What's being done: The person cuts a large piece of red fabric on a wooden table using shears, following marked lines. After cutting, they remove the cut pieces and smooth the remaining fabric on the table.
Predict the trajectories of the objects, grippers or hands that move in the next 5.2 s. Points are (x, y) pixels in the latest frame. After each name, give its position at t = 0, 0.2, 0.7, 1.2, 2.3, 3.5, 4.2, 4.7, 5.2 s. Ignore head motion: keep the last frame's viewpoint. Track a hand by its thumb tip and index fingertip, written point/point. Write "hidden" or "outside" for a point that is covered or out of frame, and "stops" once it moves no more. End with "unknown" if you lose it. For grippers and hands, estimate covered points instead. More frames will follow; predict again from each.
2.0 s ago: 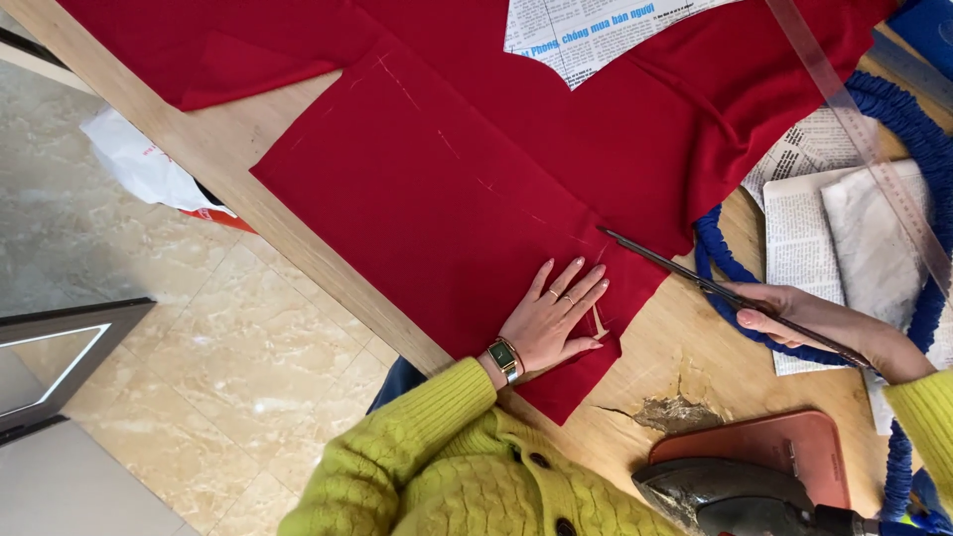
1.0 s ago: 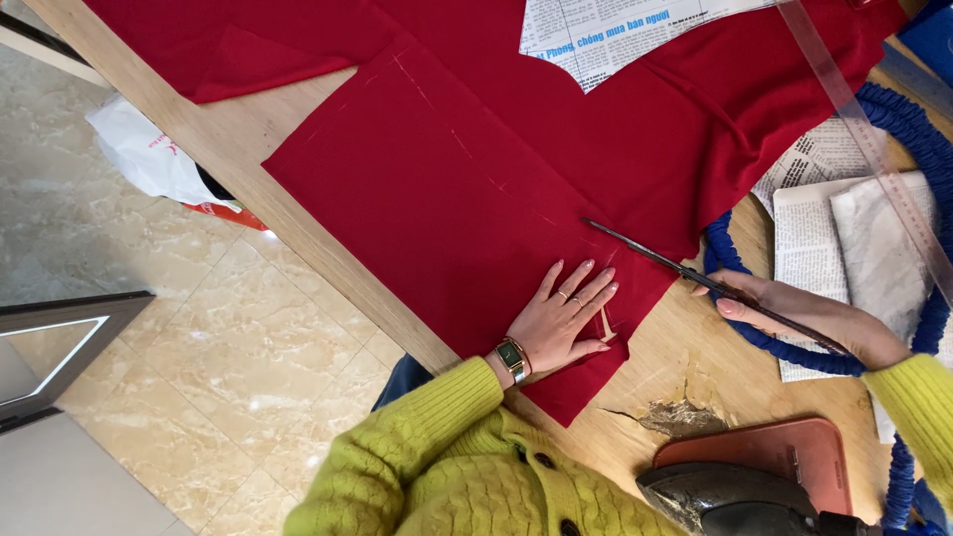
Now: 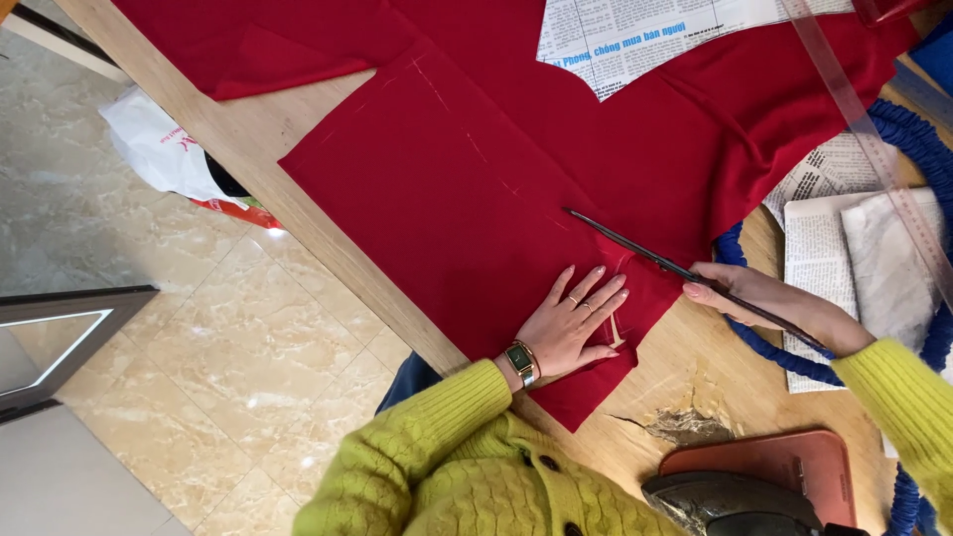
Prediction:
large metal shears: (685, 274) (677, 272) (644, 256) (605, 242) (534, 201) (490, 150) (471, 123) (470, 122) (452, 120)
left hand: (616, 353)/(626, 292) (615, 353)/(627, 291) (616, 354)/(625, 292) (615, 353)/(624, 292) (461, 179)/(442, 123) (418, 125)/(409, 73) stops
right hand: (680, 285)/(696, 311) (674, 286)/(691, 306) (655, 280)/(653, 287) (599, 250)/(613, 267) (528, 211)/(542, 235) (480, 156)/(497, 191) (458, 126)/(479, 164) (457, 123)/(475, 162) (448, 125)/(470, 164)

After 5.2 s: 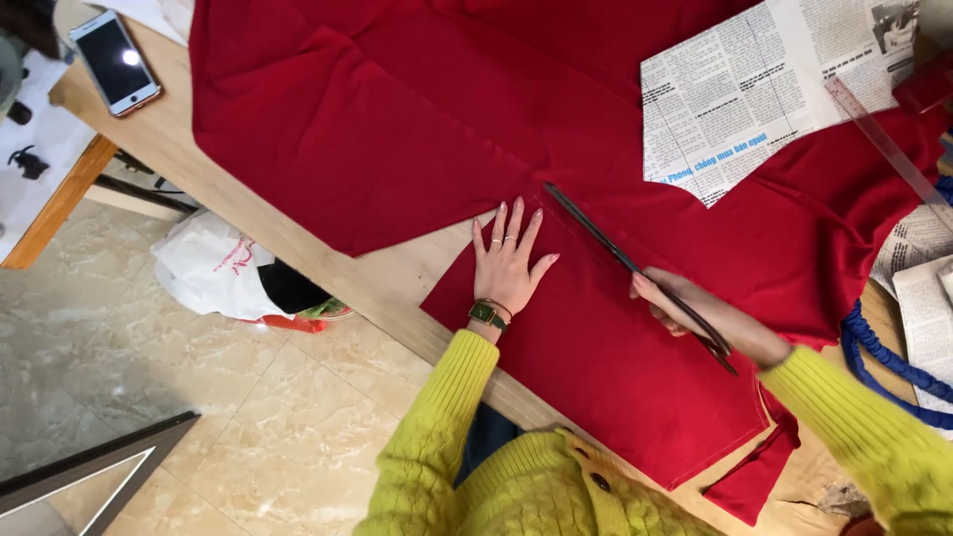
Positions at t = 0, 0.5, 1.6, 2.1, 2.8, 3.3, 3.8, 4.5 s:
large metal shears: (625, 261) (624, 345) (468, 227) (462, 216) (463, 208) (473, 235) (534, 418) (742, 501)
large red fabric: (514, 97) (514, 97) (487, 90) (490, 87) (492, 89) (494, 86) (490, 59) (519, 68)
left hand: (556, 256)/(540, 211) (519, 242)/(515, 214) (466, 188)/(467, 183) (466, 189)/(468, 184) (464, 189)/(465, 185) (464, 185)/(465, 181) (516, 128)/(518, 127) (521, 254)/(510, 210)
right hand: (631, 269)/(644, 296) (648, 367)/(617, 377) (480, 234)/(442, 233) (463, 209)/(435, 220) (465, 209)/(432, 216) (486, 245)/(446, 250) (540, 447)/(511, 407) (760, 514)/(696, 505)

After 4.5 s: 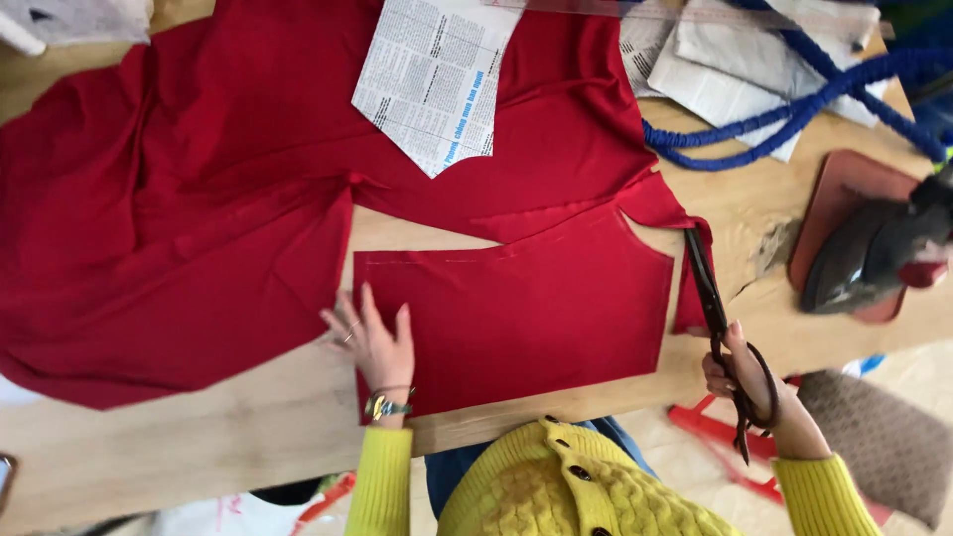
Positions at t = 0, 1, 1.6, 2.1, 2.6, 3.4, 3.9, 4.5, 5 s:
large metal shears: (716, 320) (722, 295) (643, 290) (644, 191) (721, 211) (695, 191) (689, 198) (642, 190) (639, 188)
chalk-marked red fabric panel: (514, 320) (518, 315) (473, 345) (475, 343) (467, 343) (464, 337) stops
left hand: (404, 308)/(365, 286) (380, 369)/(356, 369) (326, 407)/(312, 411) (444, 379)/(427, 366) (598, 272)/(574, 257) (586, 240)/(587, 243) stops
right hand: (734, 318)/(694, 353) (750, 297)/(694, 308) (659, 291)/(624, 304) (653, 178)/(628, 212) (742, 205)/(775, 246) (731, 181)/(700, 211) (716, 185)/(748, 204) (678, 190)/(636, 191) (671, 191)/(643, 198)

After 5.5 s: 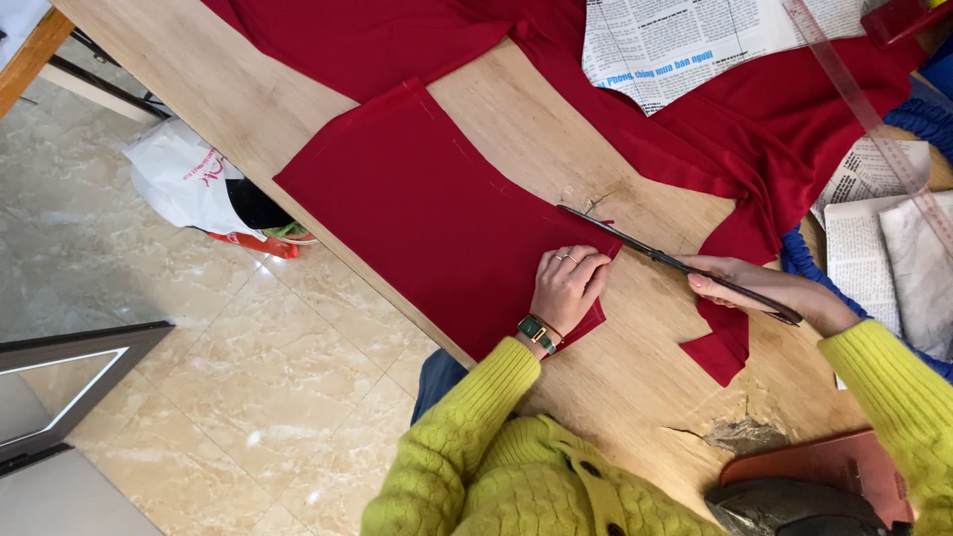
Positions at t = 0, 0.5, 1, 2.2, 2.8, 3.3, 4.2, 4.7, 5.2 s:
large metal shears: (667, 261) (667, 261) (667, 262) (647, 255) (631, 247) (702, 249) (711, 238) (725, 264) (725, 264)
thin red fabric sliver: hidden hidden hidden (583, 214) (583, 214) (583, 214) (583, 214) (564, 193) hidden
left hand: (605, 263)/(607, 260) (603, 262)/(605, 259) (603, 263)/(605, 260) (600, 265)/(602, 262) (600, 267)/(602, 264) (619, 288)/(614, 262) (473, 347)/(475, 340) (292, 304)/(294, 295) (244, 220)/(276, 207)
right hand: (687, 281)/(663, 265) (684, 285)/(655, 261) (684, 287)/(676, 295) (656, 277)/(637, 269) (637, 263)/(622, 265) (688, 273)/(692, 253) (693, 303)/(705, 262) (620, 198)/(624, 202) (349, 210)/(347, 206)

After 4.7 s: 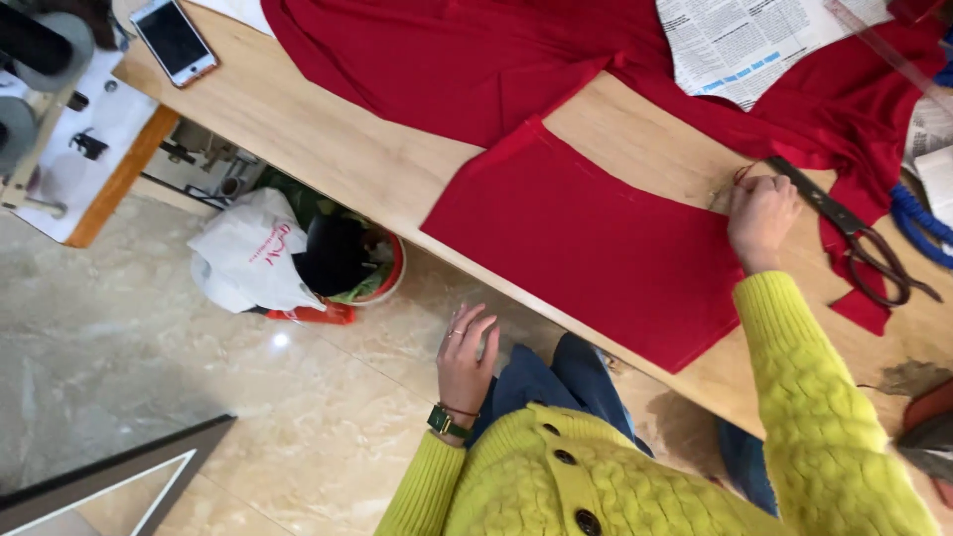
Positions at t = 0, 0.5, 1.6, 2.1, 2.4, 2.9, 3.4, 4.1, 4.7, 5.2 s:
large metal shears: (849, 225) (849, 225) (849, 225) (849, 225) (849, 225) (849, 225) (846, 234) (838, 279) (859, 374) (864, 411)
large red fabric: (566, 37) (566, 37) (566, 37) (566, 37) (566, 37) (566, 37) (566, 37) (551, 7) outside (552, 23)
chalk-marked red fabric panel: (588, 246) (588, 246) (588, 246) (613, 255) (631, 240) (753, 289) outside stops
long red fabric scrap strip: hidden hidden hidden hidden hidden hidden hidden hidden (803, 203) (705, 232)
left hand: (494, 330)/(494, 321) (439, 259)/(453, 245) (366, 160)/(367, 144) (506, 220)/(502, 200) (644, 246)/(650, 252) (667, 239)/(678, 226) (614, 191)/(614, 179) (678, 155)/(673, 146) (665, 218)/(673, 197) (620, 176)/(622, 176)
right hand: (742, 181)/(745, 185) (542, 229)/(541, 226) (512, 201)/(513, 187) (674, 322)/(708, 332) (656, 254)/(673, 227) (802, 259)/(807, 254) (874, 257)/(889, 230) (845, 311)/(880, 295) (833, 378)/(841, 359) (851, 417)/(844, 393)

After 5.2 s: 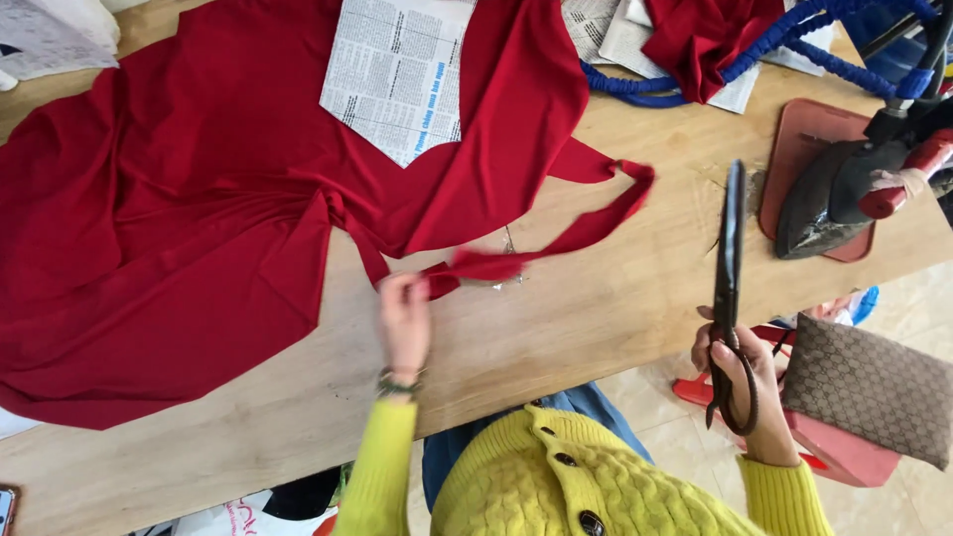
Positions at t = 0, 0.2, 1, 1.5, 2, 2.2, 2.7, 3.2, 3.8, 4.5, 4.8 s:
large metal shears: (725, 305) (682, 297) (554, 322) (539, 290) (470, 323) (447, 328) (407, 381) (319, 388) (350, 393) (624, 228) (652, 182)
long red fabric scrap strip: (514, 262) (326, 328) (341, 340) (333, 363) (262, 392) (296, 381) outside outside outside hidden hidden
left hand: (417, 284)/(418, 282) (235, 393)/(225, 394) (390, 332)/(386, 332) (378, 373)/(373, 376) (258, 417)/(237, 415) (305, 382)/(298, 380) outside outside outside (186, 452)/(157, 456) (337, 382)/(307, 369)
right hand: (714, 342)/(700, 312) (663, 336)/(652, 305) (578, 325)/(530, 333) (551, 291)/(517, 307) (465, 330)/(441, 350) (444, 337)/(422, 357) (389, 396)/(408, 438) (277, 409)/(323, 440) (314, 420)/(360, 448) (597, 261)/(622, 225) (636, 220)/(654, 172)

